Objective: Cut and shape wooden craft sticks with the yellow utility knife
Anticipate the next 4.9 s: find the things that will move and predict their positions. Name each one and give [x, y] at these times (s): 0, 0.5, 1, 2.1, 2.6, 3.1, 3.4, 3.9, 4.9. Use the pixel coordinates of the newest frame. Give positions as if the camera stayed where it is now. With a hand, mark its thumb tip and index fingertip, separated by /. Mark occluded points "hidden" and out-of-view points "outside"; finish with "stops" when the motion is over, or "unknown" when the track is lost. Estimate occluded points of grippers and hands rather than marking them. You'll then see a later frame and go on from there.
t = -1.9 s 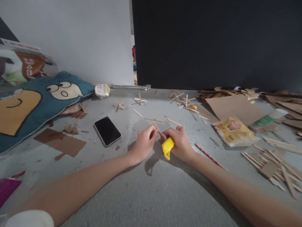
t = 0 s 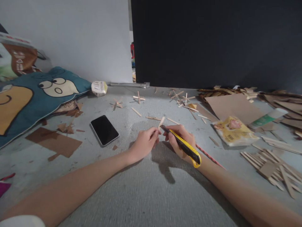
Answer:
yellow and black utility knife: [183, 144] [182, 146] [182, 148] [173, 140] [174, 144] [192, 145] [182, 146] [182, 148] [180, 142]
wooden craft stick: [160, 124] [161, 125] [161, 126] [160, 132] [156, 128] [156, 123] [158, 123] [160, 125] [157, 124]
right hand: [168, 134]/[166, 130] [169, 134]/[165, 131] [169, 135]/[165, 132] [161, 131]/[164, 133] [162, 131]/[162, 137] [180, 133]/[168, 130] [168, 134]/[164, 130] [168, 135]/[164, 132] [166, 129]/[163, 130]

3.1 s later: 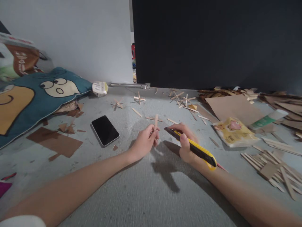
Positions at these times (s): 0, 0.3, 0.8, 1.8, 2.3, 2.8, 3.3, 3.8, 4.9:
yellow and black utility knife: [193, 146] [183, 147] [183, 148] [180, 143] [186, 140] [179, 154] [181, 148] [182, 146] [178, 141]
left hand: [159, 130]/[158, 133] [160, 131]/[160, 139] [160, 133]/[160, 141] [157, 132]/[157, 140] [160, 131]/[158, 139] [164, 131]/[159, 138] [163, 130]/[159, 138] [161, 131]/[158, 140] [162, 129]/[158, 137]
right hand: [180, 133]/[169, 130] [168, 135]/[164, 131] [168, 135]/[164, 132] [166, 130]/[163, 130] [170, 128]/[166, 129] [166, 140]/[161, 135] [167, 134]/[163, 132] [166, 132]/[162, 133] [171, 127]/[166, 126]

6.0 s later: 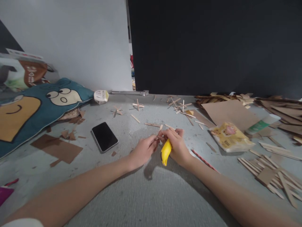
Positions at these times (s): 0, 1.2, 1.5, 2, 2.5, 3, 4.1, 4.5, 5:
yellow and black utility knife: [166, 151] [167, 149] [167, 150] [168, 151] [168, 151] [167, 150] [175, 148] [178, 143] [184, 147]
wooden craft stick: [159, 131] [159, 130] [159, 131] [157, 130] [159, 131] [159, 131] [154, 139] [157, 131] [155, 130]
left hand: [158, 141]/[160, 146] [159, 141]/[161, 142] [160, 141]/[161, 142] [160, 138]/[158, 139] [160, 141]/[159, 140] [162, 140]/[160, 141] [159, 138]/[153, 146] [159, 138]/[159, 146] [156, 135]/[156, 143]
right hand: [160, 137]/[159, 139] [160, 136]/[158, 138] [161, 137]/[159, 139] [160, 137]/[159, 140] [161, 136]/[158, 136] [160, 137]/[159, 139] [162, 135]/[160, 133] [166, 132]/[166, 132] [169, 136]/[162, 133]

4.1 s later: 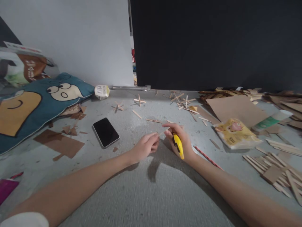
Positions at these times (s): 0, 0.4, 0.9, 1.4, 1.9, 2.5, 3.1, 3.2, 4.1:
yellow and black utility knife: [177, 144] [180, 139] [187, 144] [185, 145] [183, 146] [186, 138] [184, 141] [184, 142] [180, 144]
wooden craft stick: [156, 134] [159, 127] [156, 126] stops
left hand: [161, 134]/[155, 142] [161, 134]/[160, 142] [158, 131]/[158, 139] [157, 132]/[154, 142] [156, 132]/[154, 142] [157, 132]/[154, 142] [155, 132]/[155, 141] [155, 133]/[155, 141] [154, 135]/[156, 142]
right hand: [164, 131]/[161, 129] [168, 128]/[168, 128] [171, 131]/[164, 129] [170, 133]/[160, 131] [169, 134]/[160, 131] [173, 126]/[163, 130] [170, 129]/[162, 128] [169, 129]/[161, 129] [165, 130]/[158, 132]

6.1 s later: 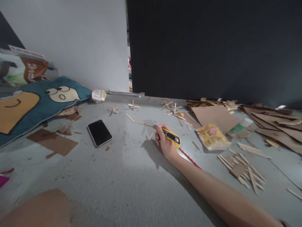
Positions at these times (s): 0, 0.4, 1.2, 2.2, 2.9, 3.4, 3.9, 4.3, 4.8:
yellow and black utility knife: [170, 136] [171, 136] [168, 140] [161, 145] [164, 144] [163, 145] [164, 142] [163, 143] [162, 149]
wooden craft stick: [151, 136] [151, 136] [145, 128] stops
right hand: [158, 125]/[157, 132] [159, 125]/[158, 133] [158, 130]/[152, 130] [152, 137]/[149, 134] [152, 136]/[150, 133] [150, 138]/[149, 135] [151, 135]/[150, 133] [150, 135]/[150, 133] [151, 138]/[150, 134]

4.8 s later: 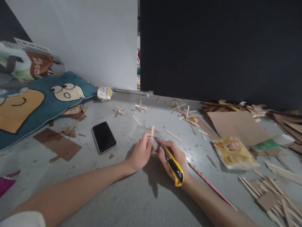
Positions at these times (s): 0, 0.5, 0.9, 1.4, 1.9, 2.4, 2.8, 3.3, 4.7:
yellow and black utility knife: [172, 163] [172, 163] [173, 163] [175, 157] [183, 146] [178, 155] [175, 158] [179, 151] [164, 157]
wooden craft stick: [152, 135] [153, 136] [154, 136] [154, 136] [152, 135] [154, 135] [155, 135] [155, 135] [158, 137]
right hand: [160, 149]/[159, 144] [161, 149]/[159, 145] [161, 149]/[159, 145] [162, 145]/[160, 144] [170, 138]/[165, 138] [164, 143]/[162, 141] [163, 145]/[160, 143] [164, 141]/[162, 141] [160, 145]/[157, 143]

